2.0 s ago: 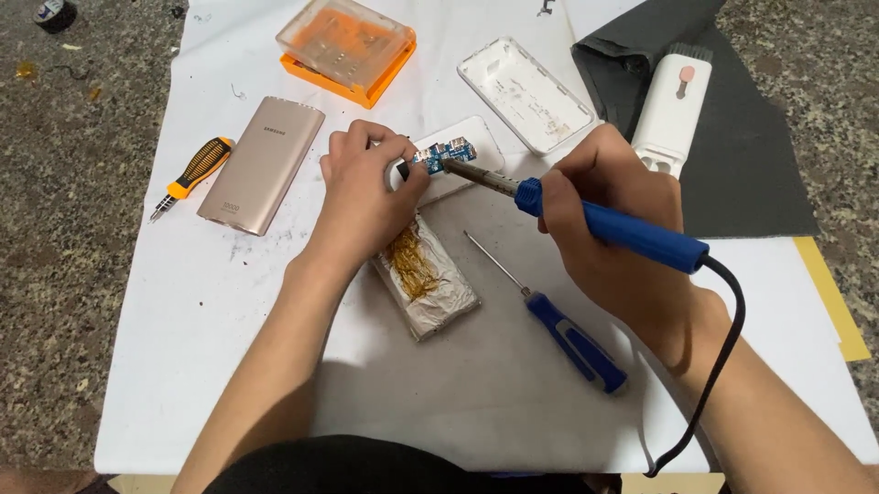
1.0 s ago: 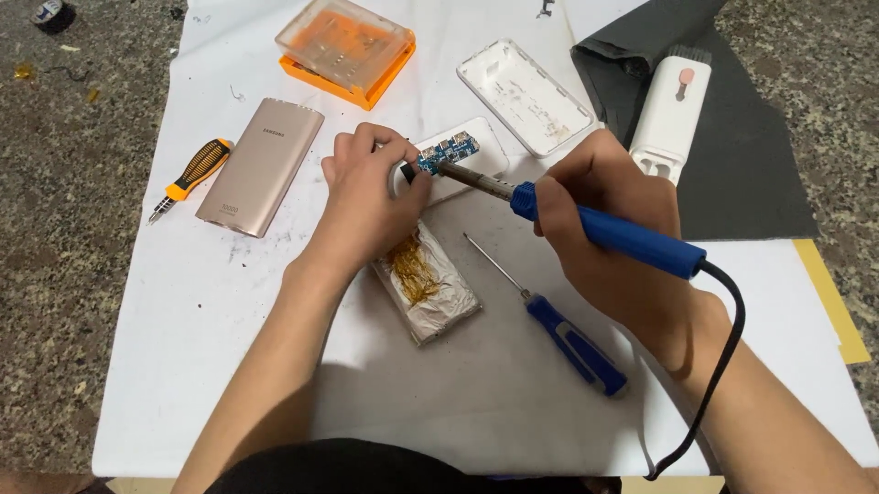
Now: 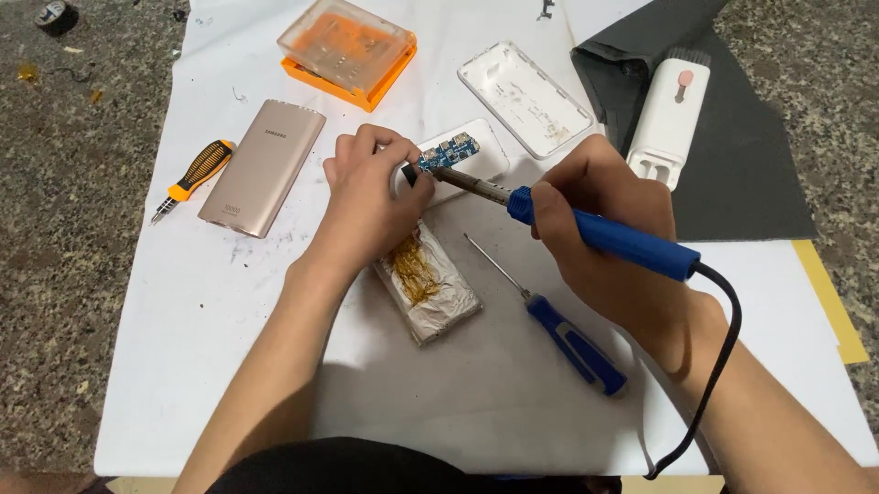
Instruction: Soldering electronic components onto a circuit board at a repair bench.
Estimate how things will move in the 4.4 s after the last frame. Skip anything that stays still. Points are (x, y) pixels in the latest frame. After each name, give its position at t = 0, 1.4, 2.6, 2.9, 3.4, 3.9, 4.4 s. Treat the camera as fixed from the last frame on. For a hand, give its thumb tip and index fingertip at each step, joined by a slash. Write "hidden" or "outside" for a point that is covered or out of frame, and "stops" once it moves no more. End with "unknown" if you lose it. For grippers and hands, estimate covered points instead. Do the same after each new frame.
left hand: (428, 177)/(423, 173) (427, 180)/(424, 174) (431, 195)/(423, 188) (430, 187)/(422, 178) stops
right hand: (539, 186)/(553, 202) (543, 185)/(561, 199) (533, 209)/(549, 226) (533, 199)/(552, 213) stops

